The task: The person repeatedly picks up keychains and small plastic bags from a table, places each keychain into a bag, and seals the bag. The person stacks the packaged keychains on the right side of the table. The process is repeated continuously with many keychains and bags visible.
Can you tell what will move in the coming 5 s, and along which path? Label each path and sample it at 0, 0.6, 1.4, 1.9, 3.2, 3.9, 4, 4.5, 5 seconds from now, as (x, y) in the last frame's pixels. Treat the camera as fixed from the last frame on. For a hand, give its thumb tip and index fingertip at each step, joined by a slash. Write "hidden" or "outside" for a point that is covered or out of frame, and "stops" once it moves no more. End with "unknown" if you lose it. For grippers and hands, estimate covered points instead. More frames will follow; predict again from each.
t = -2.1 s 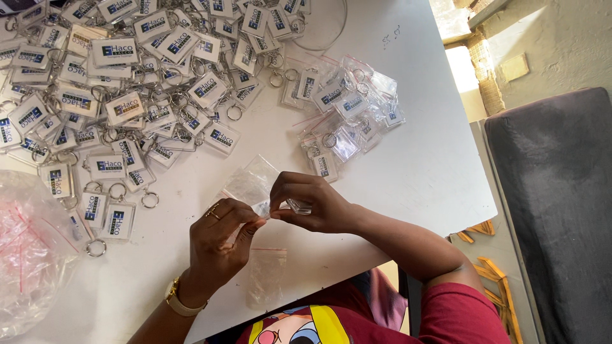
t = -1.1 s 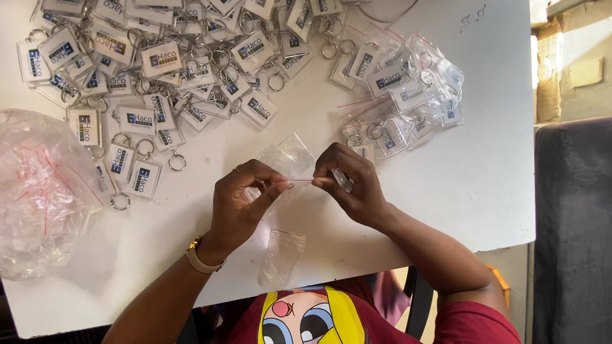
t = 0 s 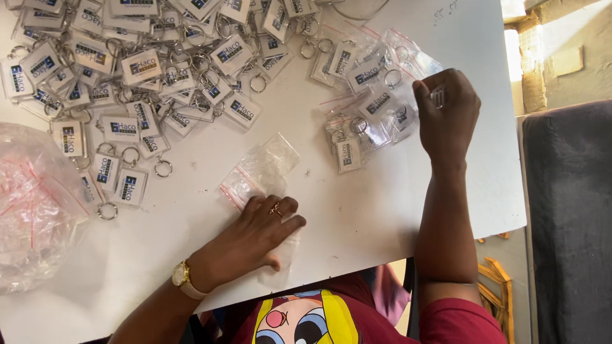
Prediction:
small clear zip bag: (283, 256) (252, 179) (278, 179) (233, 192) (290, 171) (285, 177) (285, 173) (295, 176) (285, 169)
left hand: (277, 267)/(299, 223) (265, 180)/(256, 181) (249, 170)/(270, 163) (254, 174)/(249, 177) (274, 192)/(283, 185) (274, 199)/(276, 195) (274, 198)/(281, 190) (275, 206)/(281, 193) (267, 190)/(268, 187)
right hand: (419, 83)/(425, 94) (297, 176)/(293, 156) (303, 167)/(305, 168) (293, 178)/(295, 178) (286, 190)/(288, 187) (277, 207)/(285, 199) (284, 200)/(289, 198) (284, 192)/(291, 194) (283, 195)/(298, 190)

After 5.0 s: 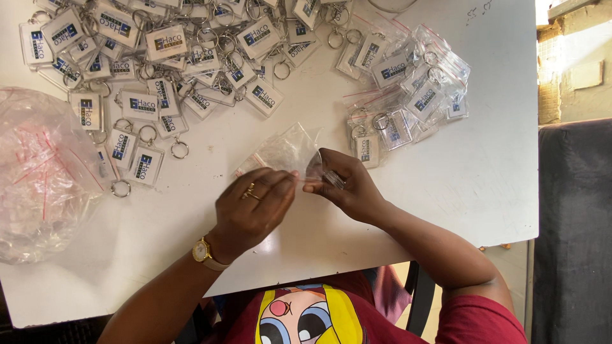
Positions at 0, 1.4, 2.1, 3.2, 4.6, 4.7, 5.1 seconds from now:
small clear zip bag: (308, 161) (291, 155) (274, 180) (299, 191) (305, 195) (310, 197) (396, 179)
clear acrylic Haco keychain: hidden (304, 182) (271, 184) (282, 195) (288, 197) (297, 198) (398, 180)
left hand: (290, 181)/(291, 178) (275, 180)/(285, 167) (277, 166)/(278, 166) (300, 186)/(299, 187) (300, 194)/(297, 198) (302, 194)/(302, 198) (289, 176)/(294, 170)
right hand: (303, 187)/(318, 183) (313, 188)/(315, 181) (316, 176)/(311, 169) (312, 188)/(315, 191) (314, 193)/(317, 194) (318, 197)/(324, 196) (401, 183)/(404, 182)

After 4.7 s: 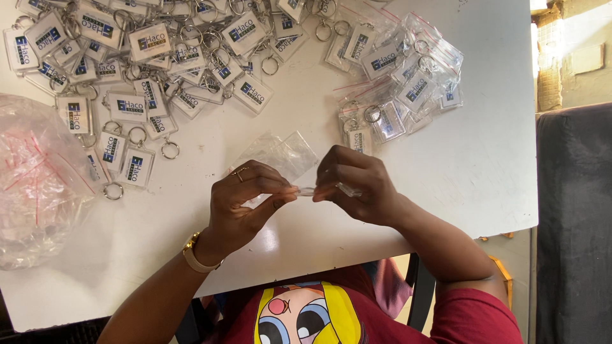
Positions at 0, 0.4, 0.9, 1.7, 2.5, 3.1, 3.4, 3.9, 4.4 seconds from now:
small clear zip bag: (300, 192) (389, 171) (420, 141) (421, 152) (435, 140) stops
clear acrylic Haco keychain: (287, 194) (391, 172) (426, 142) (425, 152) (441, 140) stops
small clear zip bag: hidden hidden (276, 163) (271, 162) (260, 145) (287, 151) (287, 146) (249, 132) (272, 138)
clear acrylic Haco keychain: hidden hidden hidden hidden hidden hidden hidden (302, 178) (285, 183)
left hand: (293, 190)/(293, 194) (280, 171)/(286, 166) (294, 175)/(261, 137) (262, 159)/(264, 159) (268, 160)/(256, 168) (290, 184)/(265, 154) (293, 173)/(289, 165) (250, 152)/(248, 157) (265, 158)/(263, 163)
right hand: (309, 192)/(315, 191) (395, 176)/(398, 174) (468, 84)/(476, 91) (414, 169)/(441, 142) (307, 178)/(305, 157) (296, 169)/(303, 170) (293, 172)/(302, 173) (297, 196)/(280, 155) (294, 188)/(297, 183)

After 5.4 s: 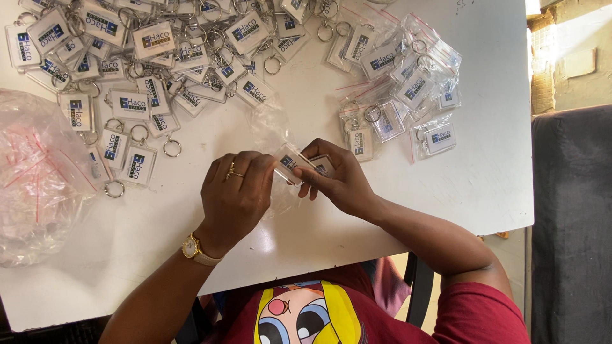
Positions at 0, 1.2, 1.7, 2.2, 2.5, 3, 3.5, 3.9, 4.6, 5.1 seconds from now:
small clear zip bag: (273, 136) (267, 184) (292, 176) (288, 179) (291, 183) (294, 186) (315, 159) (461, 112) (432, 129) (432, 129)
clear acrylic Haco keychain: (291, 164) (257, 187) (276, 184) (265, 189) (267, 192) (267, 194) (318, 161) (458, 116) (433, 135) (433, 135)
small clear zip bag: hidden hidden hidden hidden hidden hidden (277, 181) (277, 181) (278, 157) (288, 165)
clear acrylic Haco keychain: (321, 166) (335, 166) (343, 176) (337, 175) (337, 180) (340, 186) (364, 163) (521, 115) (492, 108) hidden
left hand: (275, 159)/(269, 160) (271, 182)/(267, 188) (296, 188)/(285, 171) (283, 177)/(287, 179) (286, 182)/(285, 186) (290, 186)/(290, 189) (267, 167)/(277, 166) (262, 179)/(232, 144) (265, 155)/(260, 155) (289, 172)/(292, 159)
right hand: (294, 171)/(298, 165) (308, 174)/(307, 159) (311, 167)/(310, 169) (303, 177)/(303, 173) (301, 185)/(304, 181) (306, 187)/(305, 185) (332, 160)/(333, 159) (486, 104)/(490, 110) (473, 85)/(457, 95) (288, 195)/(293, 182)

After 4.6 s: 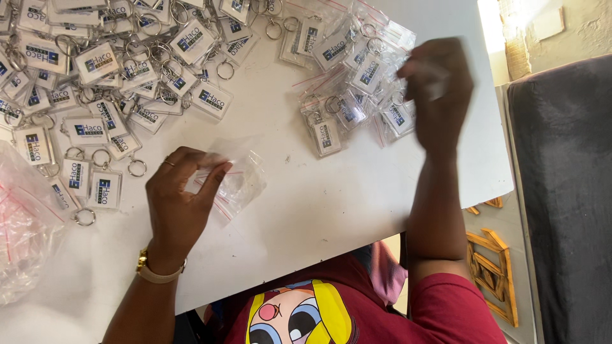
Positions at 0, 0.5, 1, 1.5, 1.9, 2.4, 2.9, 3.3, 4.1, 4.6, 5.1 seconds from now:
small clear zip bag: (229, 161) (244, 167) (256, 150) (265, 155) (266, 154) (252, 161) (214, 142) (203, 130) (224, 149) (231, 151) (231, 174)
clear acrylic Haco keychain: (435, 81) hidden hidden hidden hidden hidden (280, 194) (262, 185) (266, 183) (254, 174) (233, 185)
left hand: (226, 161)/(221, 162) (254, 174)/(256, 161) (263, 184)/(251, 181) (260, 180)/(266, 177) (259, 180)/(262, 178) (266, 189)/(256, 188) (210, 160)/(212, 158) (208, 152)/(207, 158) (233, 163)/(233, 172) (242, 171)/(241, 165) (242, 169)/(240, 170)
right hand: (412, 61)/(402, 74) (258, 197)/(260, 183) (270, 169)/(269, 173) (262, 182)/(270, 182) (269, 177)/(272, 181) (264, 190)/(267, 189) (264, 184)/(269, 184) (266, 187)/(257, 186) (269, 186)/(270, 182) (266, 192)/(261, 174) (269, 187)/(260, 163)

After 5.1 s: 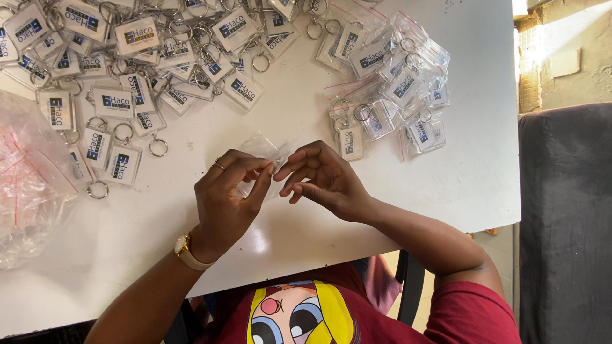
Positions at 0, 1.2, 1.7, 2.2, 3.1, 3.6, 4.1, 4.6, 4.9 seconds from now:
small clear zip bag: (268, 170) (293, 168) (287, 182) (290, 187) (287, 179) (291, 186) (292, 180) (388, 127) (458, 109)
clear acrylic Haco keychain: (260, 180) (287, 171) (281, 185) (270, 191) (279, 185) (288, 186) (287, 183) (384, 134) (457, 120)
left hand: (271, 165)/(270, 165) (273, 172)/(275, 175) (273, 180)/(274, 183) (283, 186)/(284, 186) (269, 176)/(272, 179) (280, 186)/(278, 188) (272, 178)/(276, 181) (268, 174)/(269, 175) (256, 167)/(259, 165)
right hand: (294, 187)/(289, 161) (310, 168)/(308, 166) (299, 180)/(299, 179) (292, 190)/(296, 187) (300, 183)/(303, 184) (299, 187)/(305, 188) (307, 180)/(311, 181) (420, 110)/(419, 106) (484, 79)/(474, 77)

